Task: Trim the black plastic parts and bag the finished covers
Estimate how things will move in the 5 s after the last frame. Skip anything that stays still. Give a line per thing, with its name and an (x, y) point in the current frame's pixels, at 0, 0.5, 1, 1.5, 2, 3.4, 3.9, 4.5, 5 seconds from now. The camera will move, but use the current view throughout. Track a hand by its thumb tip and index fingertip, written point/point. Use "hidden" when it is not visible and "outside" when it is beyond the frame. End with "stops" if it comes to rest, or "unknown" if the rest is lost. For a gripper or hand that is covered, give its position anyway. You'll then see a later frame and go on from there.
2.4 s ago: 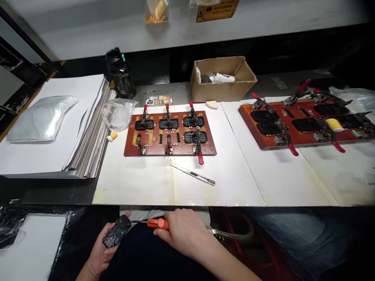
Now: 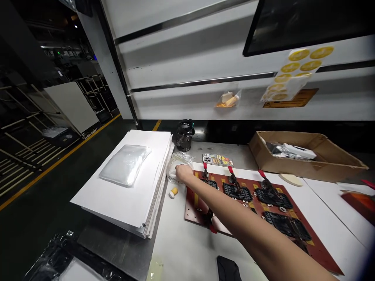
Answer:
black plastic cover: (229, 270) (229, 270) (229, 270) (229, 270) (229, 270) (229, 270) (229, 270) outside (240, 274)
small clear plastic bag: hidden hidden (208, 264) outside outside outside (215, 276) (202, 264) (190, 262)
right hand: (175, 176)/(178, 171) (173, 175)/(175, 170) (211, 235)/(216, 247) outside outside outside outside/(231, 280) outside/(226, 260) (257, 279)/outside

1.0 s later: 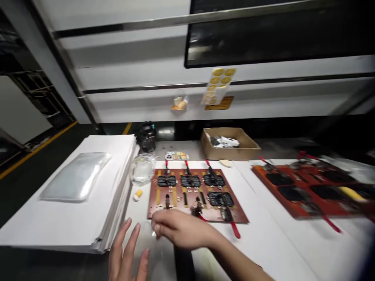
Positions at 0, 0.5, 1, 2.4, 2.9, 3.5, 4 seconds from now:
black plastic cover: (184, 264) (184, 264) (184, 264) (184, 264) (184, 264) (187, 266) (186, 248)
small clear plastic bag: (152, 250) outside (193, 276) (182, 271) (168, 257) (159, 252) (150, 254)
left hand: (151, 244)/(146, 222) (196, 253)/(192, 265) (192, 251)/(191, 262) (176, 267)/(177, 267) (160, 247)/(158, 244) (163, 255)/(166, 255) (159, 250)/(160, 256)
right hand: (157, 223)/(162, 232) (200, 265)/(198, 274) (201, 258)/(196, 264) (189, 273)/(185, 265) (187, 263)/(180, 256) (186, 276)/(178, 239) (196, 246)/(196, 253)

